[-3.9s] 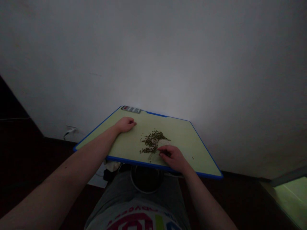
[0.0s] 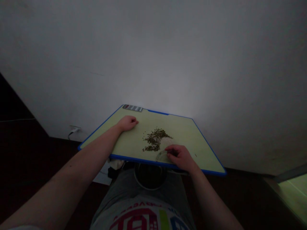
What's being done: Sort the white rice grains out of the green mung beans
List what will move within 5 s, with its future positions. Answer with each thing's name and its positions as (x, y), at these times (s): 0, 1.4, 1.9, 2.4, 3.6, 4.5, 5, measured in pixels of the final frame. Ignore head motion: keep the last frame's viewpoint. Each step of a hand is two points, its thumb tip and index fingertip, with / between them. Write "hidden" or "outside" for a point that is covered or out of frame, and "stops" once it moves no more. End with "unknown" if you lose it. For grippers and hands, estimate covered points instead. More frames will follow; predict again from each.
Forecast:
clear curved plastic scraper: (162, 156) (166, 151) (166, 154) (168, 158) (162, 156) (160, 151) (160, 155)
right hand: (169, 155)/(165, 152) (174, 151)/(170, 147) (174, 153)/(170, 149) (176, 159)/(172, 155) (169, 154)/(166, 151) (167, 150)/(164, 146) (167, 154)/(163, 150)

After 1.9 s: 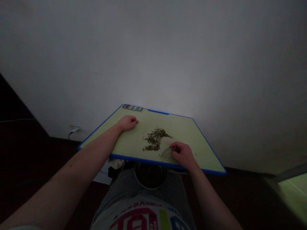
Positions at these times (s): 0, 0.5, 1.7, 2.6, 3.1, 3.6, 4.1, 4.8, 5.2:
clear curved plastic scraper: (166, 153) (168, 158) (163, 156) (160, 150) (160, 154) (171, 149) (167, 148) stops
right hand: (174, 152)/(170, 149) (176, 158)/(172, 155) (169, 154)/(166, 151) (167, 149)/(164, 146) (167, 153)/(163, 150) (176, 149)/(174, 146) (174, 148)/(171, 145) stops

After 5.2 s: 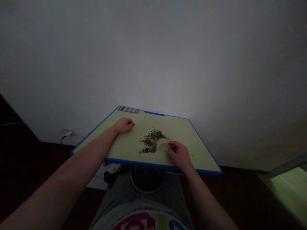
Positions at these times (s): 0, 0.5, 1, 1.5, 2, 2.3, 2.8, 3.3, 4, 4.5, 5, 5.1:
clear curved plastic scraper: (164, 148) (166, 146) (163, 141) (163, 146) (162, 146) (164, 145) (163, 146) (162, 147) (163, 146) stops
right hand: (171, 148)/(168, 145) (172, 147)/(170, 143) (170, 142)/(167, 138) (170, 147)/(166, 144) (169, 147)/(166, 144) (171, 146)/(167, 143) (169, 147)/(166, 144) (169, 148)/(166, 145) (170, 146)/(167, 144) stops

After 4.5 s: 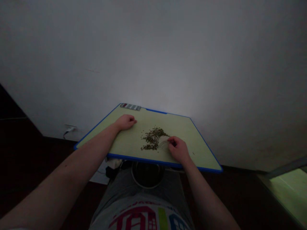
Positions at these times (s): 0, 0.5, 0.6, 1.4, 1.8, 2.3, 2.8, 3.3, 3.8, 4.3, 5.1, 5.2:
clear curved plastic scraper: (164, 144) (165, 142) (165, 143) (166, 141) (164, 142) (164, 143) (164, 149) (162, 155) (163, 148) (160, 156) (163, 147) (161, 147)
right hand: (171, 145)/(168, 142) (171, 143)/(169, 140) (172, 143)/(169, 140) (173, 141)/(171, 138) (171, 143)/(168, 140) (171, 144)/(168, 142) (171, 149)/(167, 146) (169, 154)/(165, 151) (170, 147)/(167, 144) (167, 154)/(163, 151) (169, 146)/(166, 144) (168, 147)/(165, 144)

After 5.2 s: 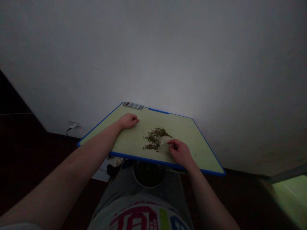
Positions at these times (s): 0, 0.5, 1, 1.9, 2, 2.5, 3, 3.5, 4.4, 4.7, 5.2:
clear curved plastic scraper: (164, 148) (162, 154) (161, 155) (156, 151) (155, 151) (156, 153) (151, 144) (150, 146) (149, 148) (151, 145) (142, 146)
right hand: (171, 148)/(168, 145) (169, 152)/(165, 149) (169, 154)/(166, 151) (164, 149)/(160, 146) (162, 149)/(158, 146) (163, 151)/(159, 148) (157, 145)/(155, 142) (156, 146)/(152, 143) (155, 149)/(152, 145) (158, 146)/(155, 143) (149, 145)/(145, 142)

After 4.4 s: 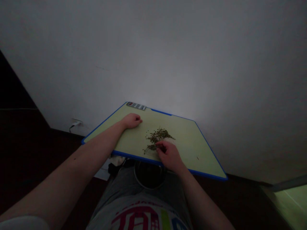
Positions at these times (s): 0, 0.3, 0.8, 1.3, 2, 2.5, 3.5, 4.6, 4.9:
clear curved plastic scraper: (152, 149) (154, 146) (145, 146) (146, 148) (138, 154) (148, 157) (159, 155) (168, 148) (174, 149)
right hand: (158, 149)/(155, 146) (161, 147)/(158, 144) (152, 145)/(148, 142) (154, 148)/(150, 144) (138, 151)/(134, 156) (150, 153)/(146, 155) (165, 153)/(161, 149) (174, 150)/(172, 145) (180, 150)/(178, 147)

